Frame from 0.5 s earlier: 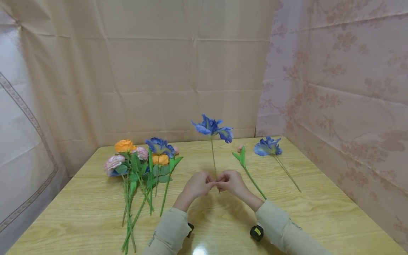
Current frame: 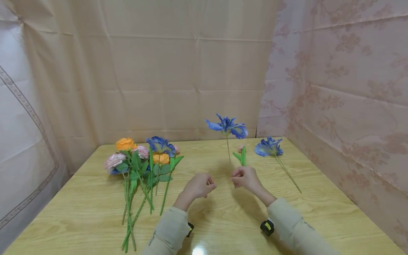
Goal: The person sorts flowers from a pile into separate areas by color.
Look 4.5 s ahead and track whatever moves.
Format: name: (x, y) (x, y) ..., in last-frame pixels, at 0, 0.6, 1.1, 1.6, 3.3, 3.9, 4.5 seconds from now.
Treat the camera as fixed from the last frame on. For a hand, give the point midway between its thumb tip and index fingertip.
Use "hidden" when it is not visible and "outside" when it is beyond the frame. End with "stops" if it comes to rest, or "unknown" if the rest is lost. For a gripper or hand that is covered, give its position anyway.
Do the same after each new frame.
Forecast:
blue iris flower: (227, 140) (257, 140) (266, 144) (272, 148) hidden (263, 159) (263, 159)
left hand: (216, 187) (216, 190) (216, 192) (217, 195) (218, 199) (216, 197) (202, 184)
right hand: (233, 178) (262, 175) (272, 177) (281, 180) unknown

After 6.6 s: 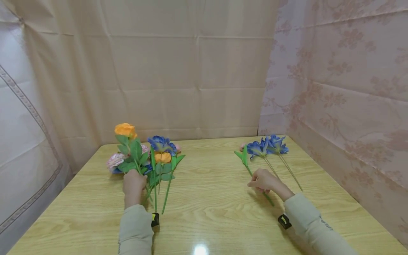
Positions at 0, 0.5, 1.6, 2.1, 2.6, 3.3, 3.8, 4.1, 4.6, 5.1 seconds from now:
orange rose with leaves: (136, 159) (142, 152) (169, 144) (192, 151) (202, 154) (208, 154) (212, 152) (212, 153) (215, 158) (222, 168)
left hand: (145, 179) (150, 173) (180, 168) (198, 173) (206, 174) (212, 176) (213, 174) stops
right hand: (251, 186) (250, 186) (244, 187) (237, 189) (220, 188) (211, 191) (212, 190) (214, 190) (221, 191) (231, 195)

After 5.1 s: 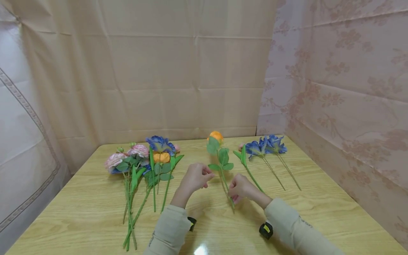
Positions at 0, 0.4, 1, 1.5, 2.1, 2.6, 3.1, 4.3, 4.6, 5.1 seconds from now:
left hand: (214, 175) (214, 176) (214, 177) (212, 179) (212, 179) (200, 176) (180, 173) (155, 185) (155, 186) (152, 181)

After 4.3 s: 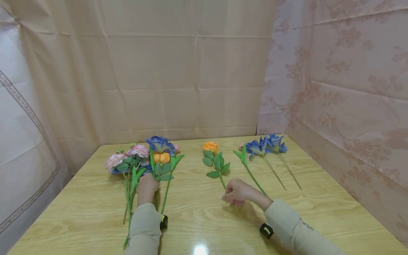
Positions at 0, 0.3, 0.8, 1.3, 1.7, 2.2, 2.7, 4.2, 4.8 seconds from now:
pink tulip: (153, 171) (153, 171) (150, 169) (155, 161) (161, 156) (170, 153) (183, 153) (204, 153) (210, 156)
left hand: (155, 185) (155, 187) (152, 182) (158, 173) (167, 172) (176, 172) (187, 173) (208, 175) (210, 177)
right hand: (225, 199) (225, 200) (225, 200) (223, 199) (222, 198) (217, 192) (210, 187) (210, 189) (215, 189)

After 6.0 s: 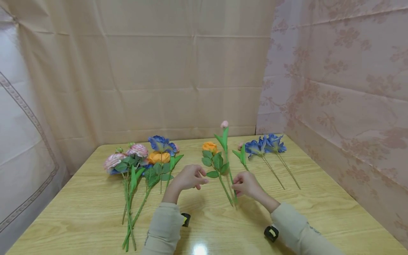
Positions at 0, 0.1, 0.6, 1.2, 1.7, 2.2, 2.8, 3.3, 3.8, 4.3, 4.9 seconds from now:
pink tulip: (228, 163) (229, 164) (237, 168) (240, 171) stops
left hand: (208, 178) (207, 178) (207, 180) (208, 181) (208, 181) (206, 181) (179, 176) (162, 178) (162, 175) stops
right hand: (233, 186) (235, 186) (243, 186) (248, 189) (248, 189) (245, 188) (240, 189) stops

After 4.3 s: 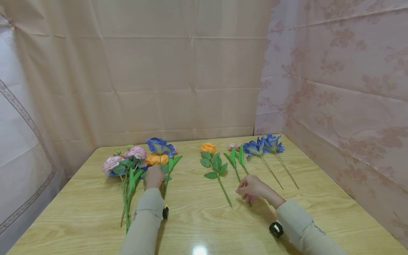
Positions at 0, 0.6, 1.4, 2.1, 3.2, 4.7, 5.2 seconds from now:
blue iris flower: (160, 154) (159, 153) (164, 150) (177, 140) (204, 140) (210, 142) (212, 142)
left hand: (161, 174) (161, 174) (169, 171) (184, 166) (211, 173) (219, 176) (220, 176)
right hand: (238, 191) (238, 191) (236, 192) (234, 191) (219, 186) (218, 193) (221, 191)

